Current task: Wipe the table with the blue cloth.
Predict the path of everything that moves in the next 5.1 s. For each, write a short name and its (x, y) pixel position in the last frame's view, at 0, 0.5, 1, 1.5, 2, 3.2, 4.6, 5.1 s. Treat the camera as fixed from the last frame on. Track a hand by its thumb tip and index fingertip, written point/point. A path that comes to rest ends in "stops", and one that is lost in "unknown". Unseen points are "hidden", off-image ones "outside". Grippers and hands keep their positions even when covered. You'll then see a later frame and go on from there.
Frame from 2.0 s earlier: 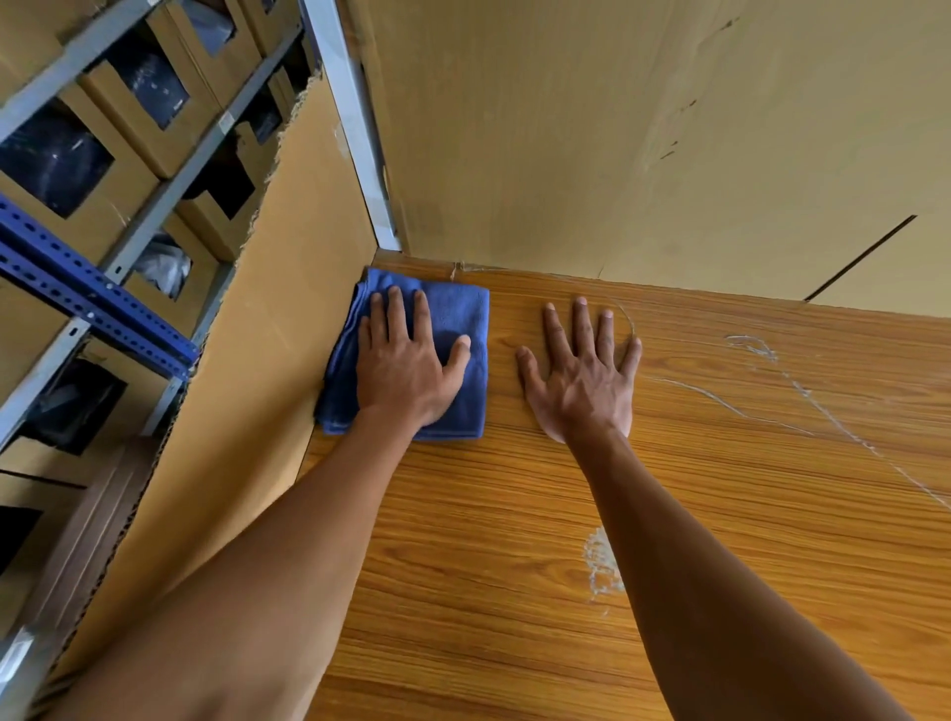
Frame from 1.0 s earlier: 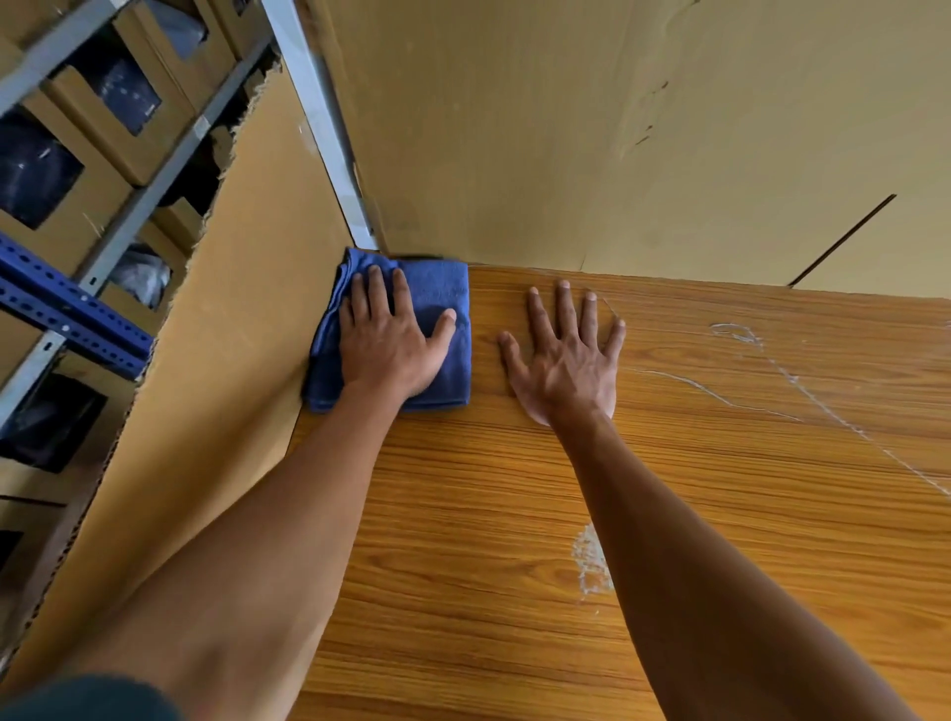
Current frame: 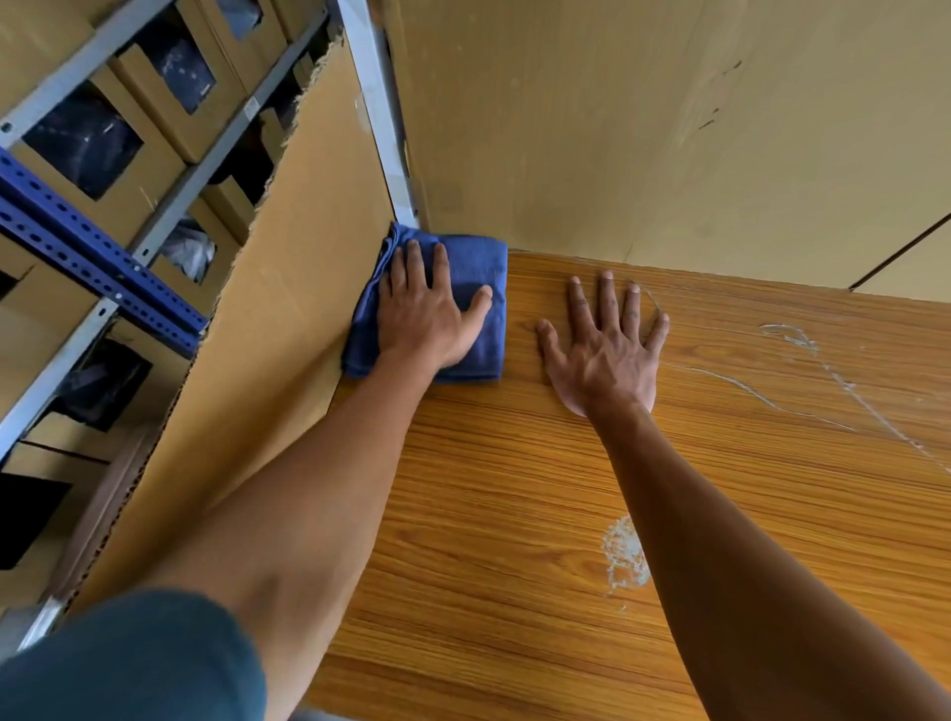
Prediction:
folded blue cloth: (429, 305) (432, 300) (433, 301) (397, 437) (409, 390) (393, 438) (391, 449) (385, 459)
left hand: (489, 289)/(435, 248) (491, 283)/(438, 242) (494, 284)/(439, 246) (458, 421)/(407, 362) (469, 376)/(418, 322) (454, 424)/(405, 362) (454, 436)/(404, 371) (447, 449)/(401, 384)
right hand: (548, 319)/(585, 276) (547, 319)/(583, 275) (547, 320)/(583, 276) (519, 384)/(556, 331) (519, 379)/(552, 328) (518, 390)/(550, 338) (511, 421)/(546, 367) (511, 420)/(546, 366)

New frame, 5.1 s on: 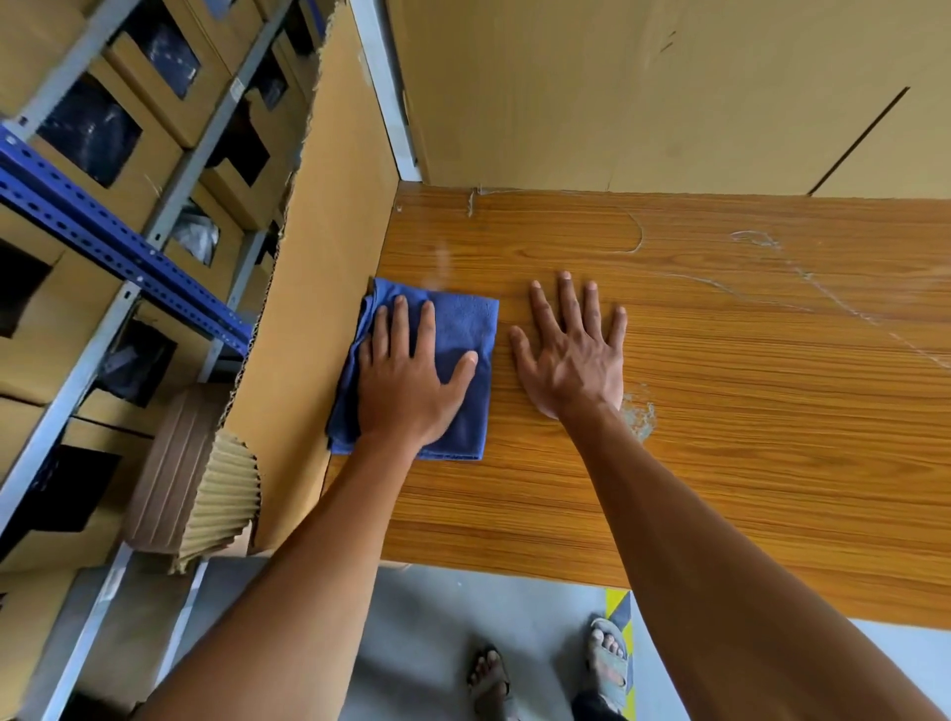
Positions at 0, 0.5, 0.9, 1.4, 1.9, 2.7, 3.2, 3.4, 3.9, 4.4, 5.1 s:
folded blue cloth: (415, 370) (423, 370) (431, 301) (432, 285) (431, 294) (421, 346) (411, 376) (416, 398) (417, 362) (416, 341) (404, 412)
left hand: (467, 355)/(421, 308) (483, 351)/(457, 305) (498, 291)/(458, 245) (490, 269)/(457, 233) (488, 275)/(454, 238) (473, 333)/(443, 289) (461, 362)/(429, 310) (472, 386)/(438, 338) (476, 352)/(455, 308) (475, 328)/(454, 288) (465, 404)/(447, 355)
right hand: (519, 325)/(545, 280) (522, 325)/(544, 281) (524, 326)/(544, 280) (525, 325)/(546, 279) (523, 325)/(545, 280) (509, 397)/(535, 346) (510, 396)/(536, 344) (510, 396)/(535, 344) (520, 393)/(537, 345) (522, 392)/(537, 344) (521, 403)/(537, 354)

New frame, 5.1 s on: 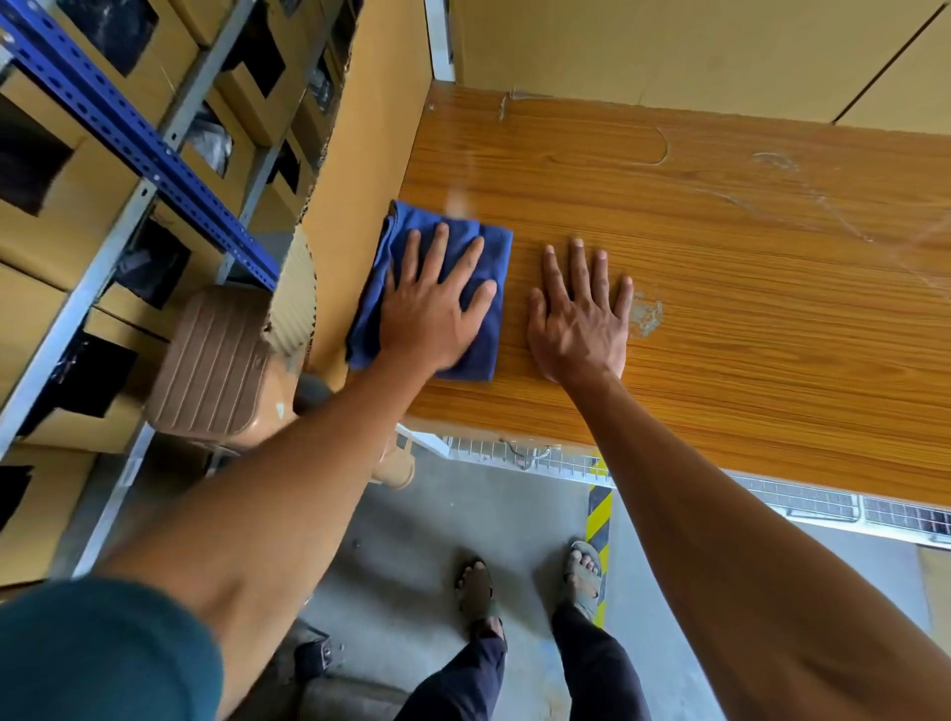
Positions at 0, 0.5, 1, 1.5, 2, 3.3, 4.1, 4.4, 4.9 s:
folded blue cloth: (431, 293) (431, 291) (427, 309) (428, 311) (423, 340) (490, 283) (497, 294) (488, 299) (479, 335)
left hand: (489, 288)/(474, 243) (486, 286)/(473, 240) (480, 307)/(468, 259) (484, 305)/(471, 258) (473, 340)/(467, 296) (559, 281)/(544, 232) (561, 290)/(546, 248) (553, 290)/(535, 247) (544, 333)/(531, 285)
right hand: (542, 289)/(559, 247) (537, 315)/(555, 271) (536, 314)/(556, 271) (537, 314)/(557, 269) (537, 312)/(556, 268) (588, 303)/(597, 259) (599, 293)/(610, 249) stops

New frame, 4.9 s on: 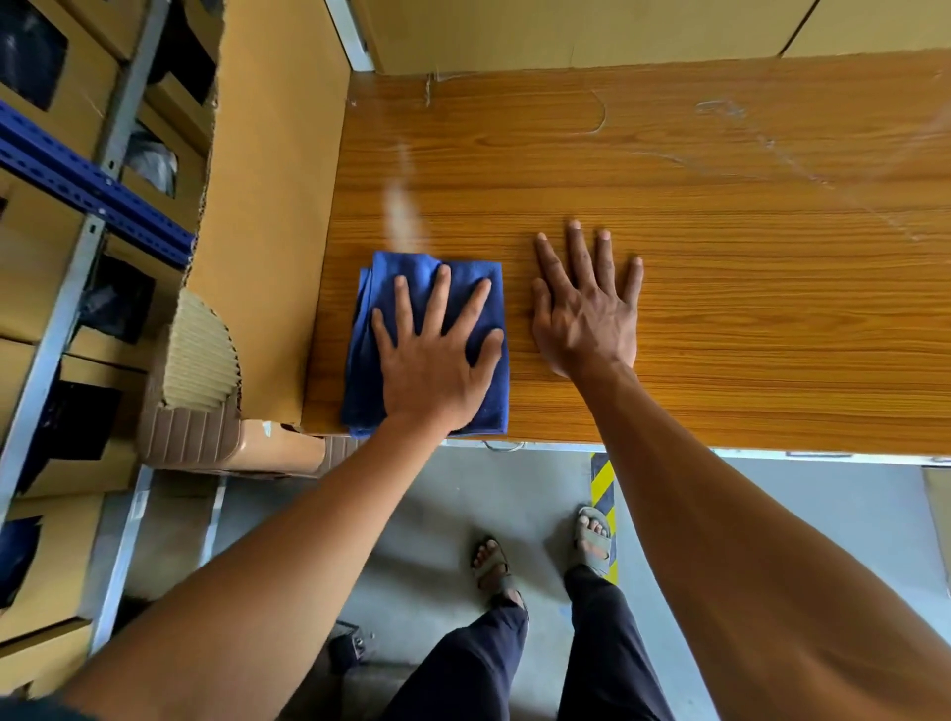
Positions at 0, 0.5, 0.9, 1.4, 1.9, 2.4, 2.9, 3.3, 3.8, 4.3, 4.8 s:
folded blue cloth: (428, 343) (427, 360) (430, 188) (434, 221) (429, 254) (439, 285) (440, 259) (405, 141) (403, 135) (423, 134) (420, 142)
left hand: (492, 332)/(474, 284) (493, 348)/(474, 299) (489, 168)/(465, 135) (494, 198)/(472, 158) (489, 232)/(468, 190) (499, 270)/(487, 227) (502, 243)/(487, 202) (454, 106)/(427, 86) (456, 104)/(428, 80) (479, 117)/(455, 87) (475, 126)/(447, 81)
right hand: (544, 281)/(553, 233) (543, 283)/(552, 235) (535, 225)/(544, 179) (538, 212)/(548, 166) (540, 211)/(551, 164) (540, 208)/(548, 165) (539, 211)/(548, 164) (542, 152)/(553, 109) (540, 140)/(556, 96) stops

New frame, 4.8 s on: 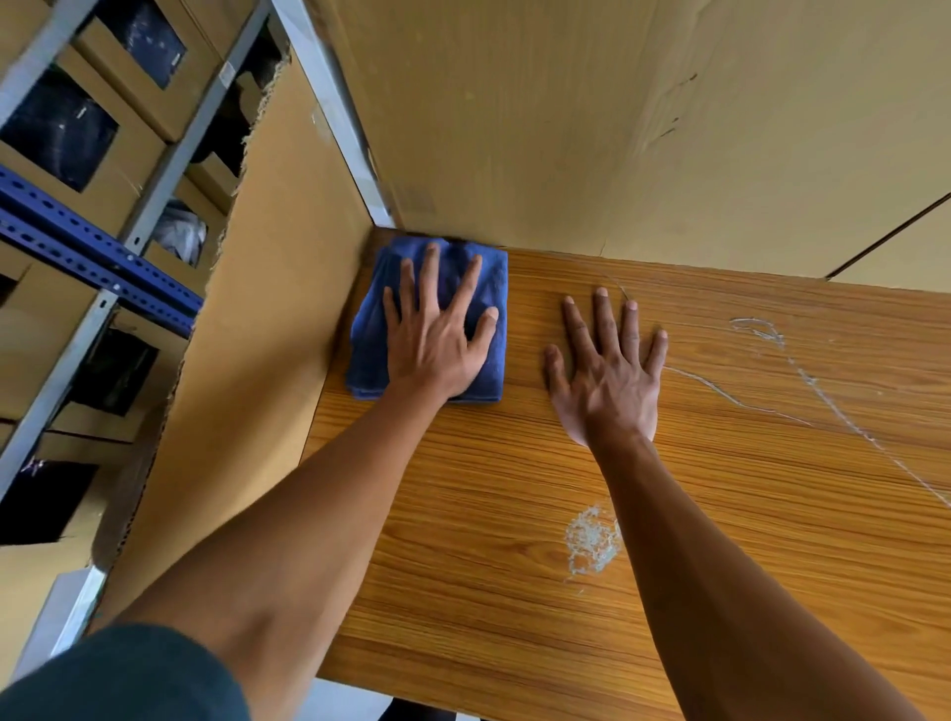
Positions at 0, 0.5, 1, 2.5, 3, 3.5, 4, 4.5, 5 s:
folded blue cloth: (431, 320) (431, 337) (431, 337) (475, 332) (521, 320) (542, 344) (545, 375) (550, 393) (579, 358)
left hand: (490, 313)/(468, 262) (498, 333)/(465, 284) (497, 325)/(464, 280) (548, 332)/(538, 281) (589, 308)/(580, 268) (614, 340)/(599, 294) (621, 378)/(606, 325) (631, 386)/(610, 334) (658, 348)/(634, 300)
right hand: (557, 343)/(582, 295) (557, 345)/(582, 295) (557, 344)/(582, 295) (571, 344)/(583, 299) (642, 367)/(660, 319) (644, 364)/(661, 317) (646, 365)/(662, 317) (655, 374)/(670, 325) (707, 379)/(727, 329)

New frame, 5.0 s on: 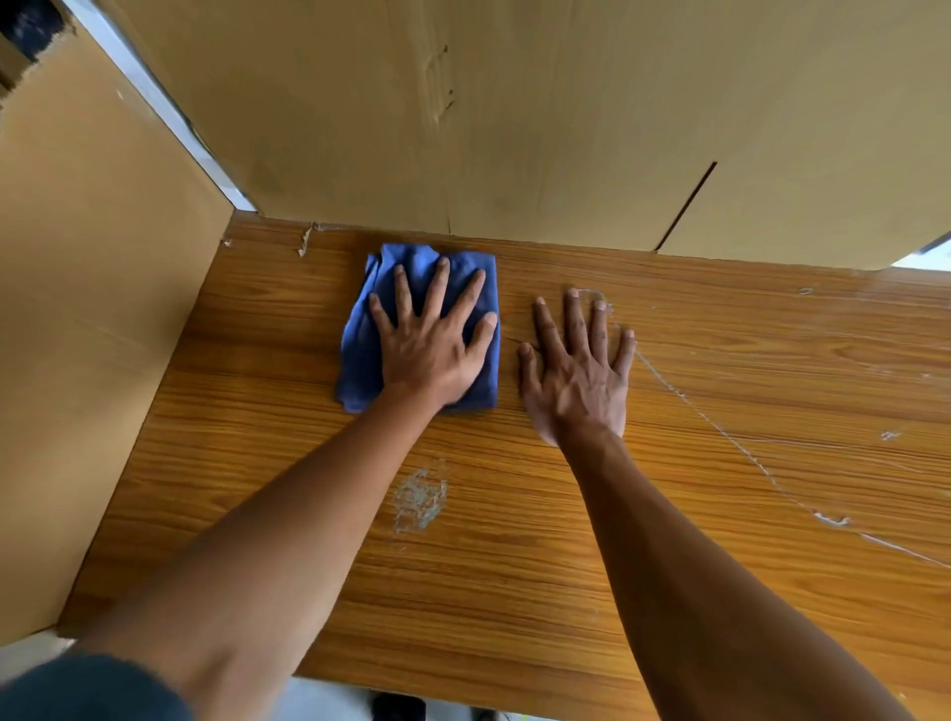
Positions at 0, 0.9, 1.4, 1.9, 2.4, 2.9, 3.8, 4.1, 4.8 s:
folded blue cloth: (421, 329) (421, 330) (363, 296) (386, 297) (425, 311) (419, 330) (401, 351) (404, 312) (406, 353)
left hand: (490, 316)/(474, 273) (485, 313)/(458, 271) (416, 268)/(384, 238) (440, 270)/(415, 239) (492, 303)/(478, 261) (489, 325)/(473, 278) (469, 349)/(455, 299) (475, 303)/(460, 260) (478, 350)/(462, 303)
right hand: (531, 343)/(552, 296) (533, 343)/(554, 295) (533, 343)/(554, 295) (533, 343)/(554, 296) (531, 343)/(552, 296) (531, 345)/(552, 298) (531, 343)/(554, 296) (531, 346)/(552, 298) (507, 403)/(527, 347)

